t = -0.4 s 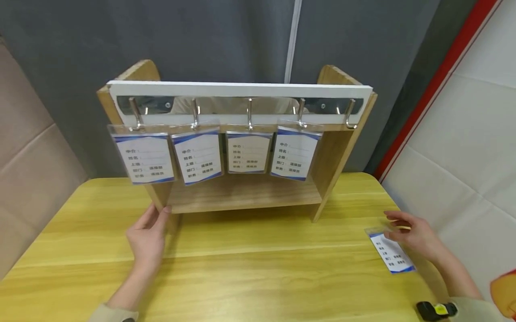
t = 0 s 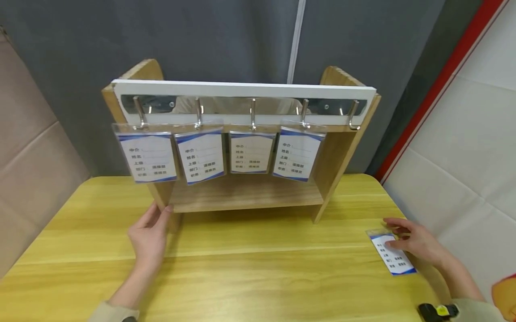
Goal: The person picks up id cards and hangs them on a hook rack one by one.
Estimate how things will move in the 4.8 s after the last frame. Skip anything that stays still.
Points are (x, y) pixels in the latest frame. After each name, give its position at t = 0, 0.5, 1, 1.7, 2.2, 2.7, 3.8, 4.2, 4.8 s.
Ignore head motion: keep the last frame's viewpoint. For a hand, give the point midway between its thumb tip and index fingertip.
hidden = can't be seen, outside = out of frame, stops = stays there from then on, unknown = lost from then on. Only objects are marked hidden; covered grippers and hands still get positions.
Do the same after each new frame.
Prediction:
white and blue ID card in clear holder: (393, 253) (392, 253) (391, 255) (389, 257) (377, 254) (366, 235) (349, 199) (348, 177) (346, 164)
right hand: (386, 234) (386, 237) (385, 235) (386, 238) (381, 233) (375, 218) (367, 179) (369, 156) (371, 139)

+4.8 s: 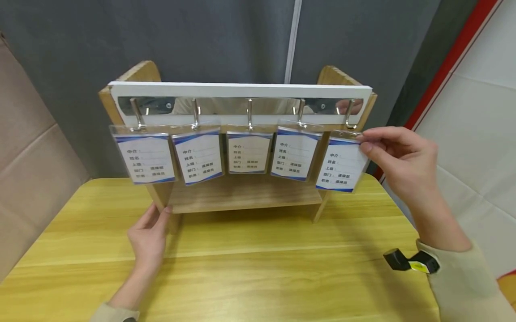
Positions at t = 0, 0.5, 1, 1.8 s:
white and blue ID card in clear holder: (343, 163) (343, 156) (342, 158) (337, 153)
right hand: (367, 138) (365, 128) (359, 128) (356, 127)

